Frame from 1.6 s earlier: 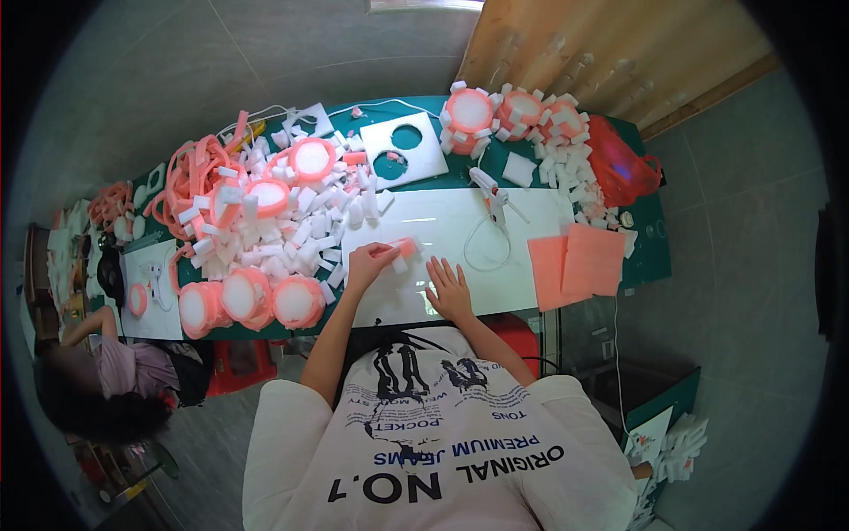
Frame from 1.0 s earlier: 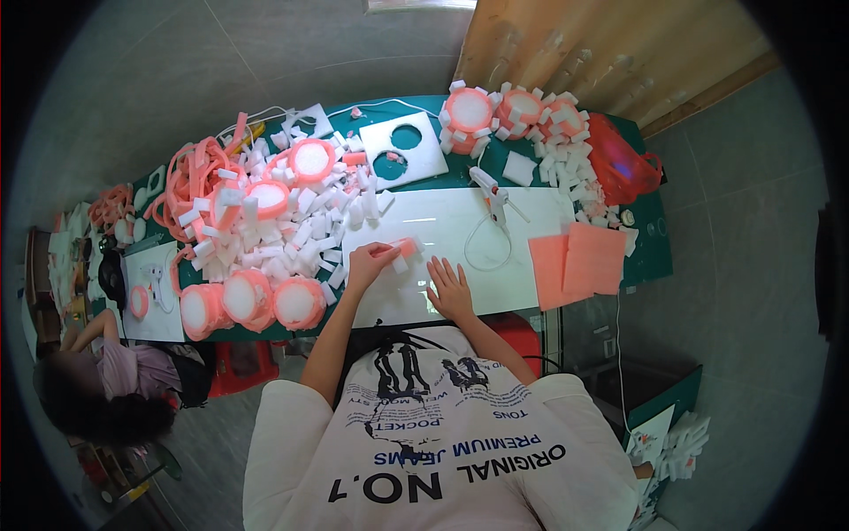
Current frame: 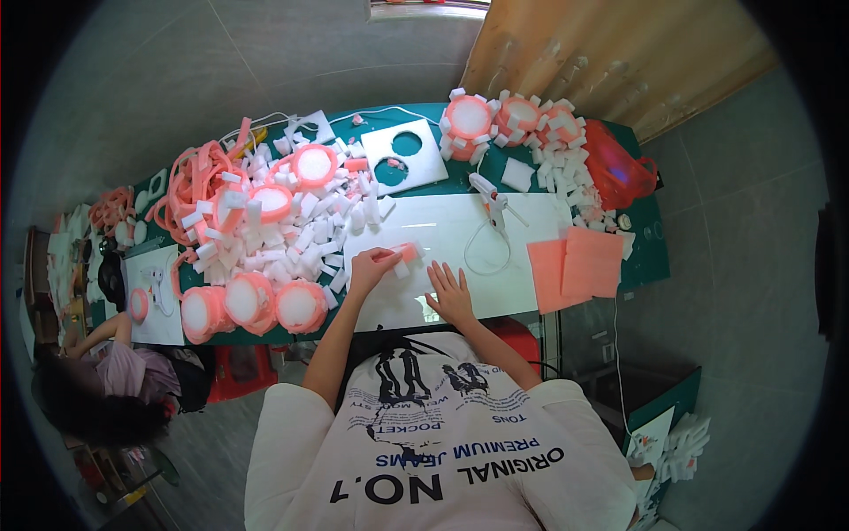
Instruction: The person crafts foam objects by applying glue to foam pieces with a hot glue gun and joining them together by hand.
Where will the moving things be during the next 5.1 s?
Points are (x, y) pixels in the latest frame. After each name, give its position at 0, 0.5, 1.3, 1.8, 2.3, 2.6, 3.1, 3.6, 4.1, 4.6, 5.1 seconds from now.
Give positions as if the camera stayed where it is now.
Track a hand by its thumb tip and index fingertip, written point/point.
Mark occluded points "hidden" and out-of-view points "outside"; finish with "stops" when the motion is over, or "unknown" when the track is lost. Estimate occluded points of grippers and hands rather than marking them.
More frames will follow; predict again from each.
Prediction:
right hand: (428, 296)/(431, 269) (452, 314)/(458, 285) (455, 321)/(461, 292) (462, 324)/(454, 293) (471, 305)/(462, 291) (454, 305)/(450, 300) (443, 313)/(435, 306) (439, 321)/(434, 296) (441, 316)/(444, 312) (447, 309)/(448, 310) (446, 306)/(447, 308)

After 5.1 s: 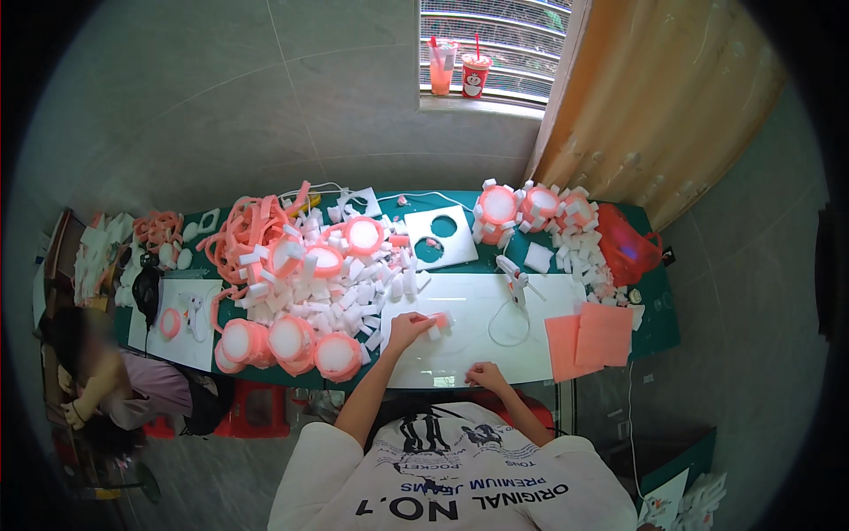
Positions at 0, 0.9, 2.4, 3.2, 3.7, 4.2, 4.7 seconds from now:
right hand: (468, 374)/(469, 377) (457, 387)/(458, 386) (454, 378)/(461, 377) (454, 376)/(462, 344) (462, 360)/(455, 361) (472, 359)/(472, 366) (473, 356)/(480, 367)

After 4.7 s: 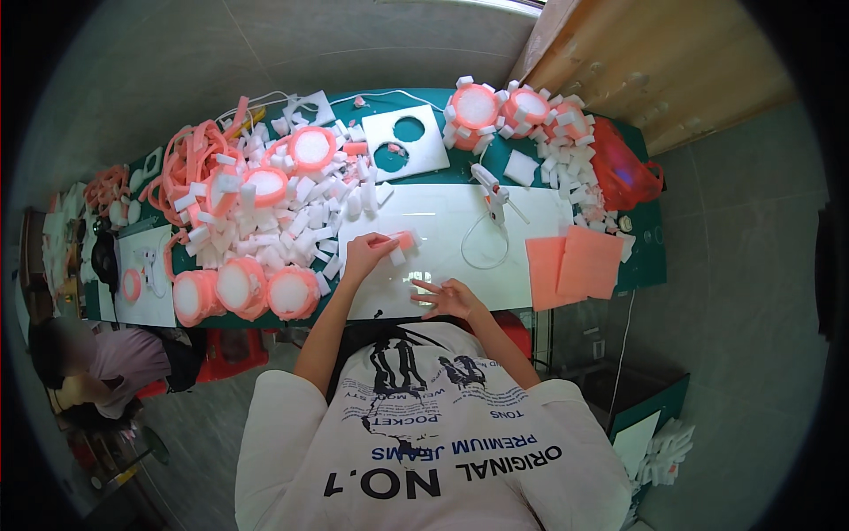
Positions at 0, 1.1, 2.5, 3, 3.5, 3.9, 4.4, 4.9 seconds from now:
right hand: (445, 281)/(452, 294) (441, 285)/(431, 291) (426, 279)/(421, 289) (425, 279)/(418, 284) (431, 280)/(425, 286) (438, 282)/(432, 284) (435, 284)/(433, 291) (433, 277)/(430, 284)

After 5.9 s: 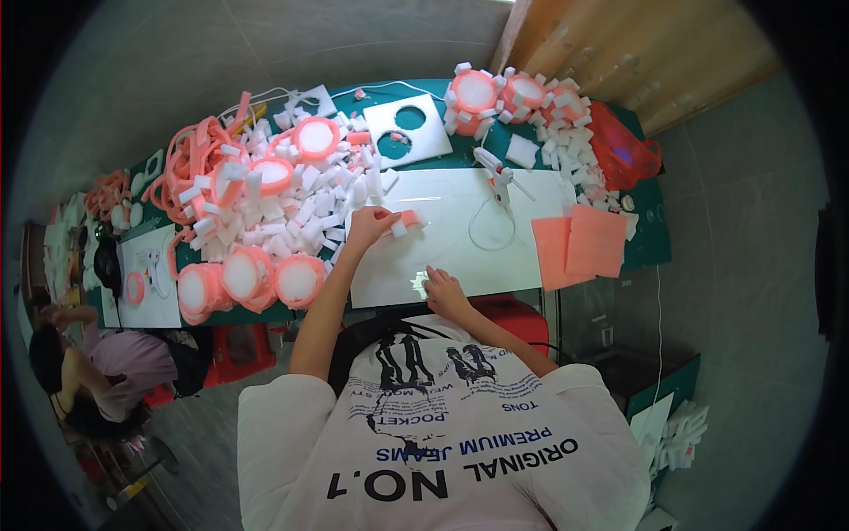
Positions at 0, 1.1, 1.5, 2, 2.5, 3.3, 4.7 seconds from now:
pink foam ring with white center and white blocks: (406, 219) (410, 224) (405, 225) (406, 226) (408, 226) (407, 227) (370, 206)
left hand: (399, 218)/(390, 220) (407, 220)/(393, 220) (398, 225)/(388, 226) (400, 225)/(390, 225) (402, 225)/(391, 225) (403, 227)/(391, 227) (337, 209)/(354, 204)
right hand: (432, 296)/(430, 288) (429, 296)/(423, 273) (428, 296)/(423, 268) (427, 294)/(417, 261) (426, 301)/(421, 267) (426, 298)/(418, 256) (422, 246)/(430, 225)

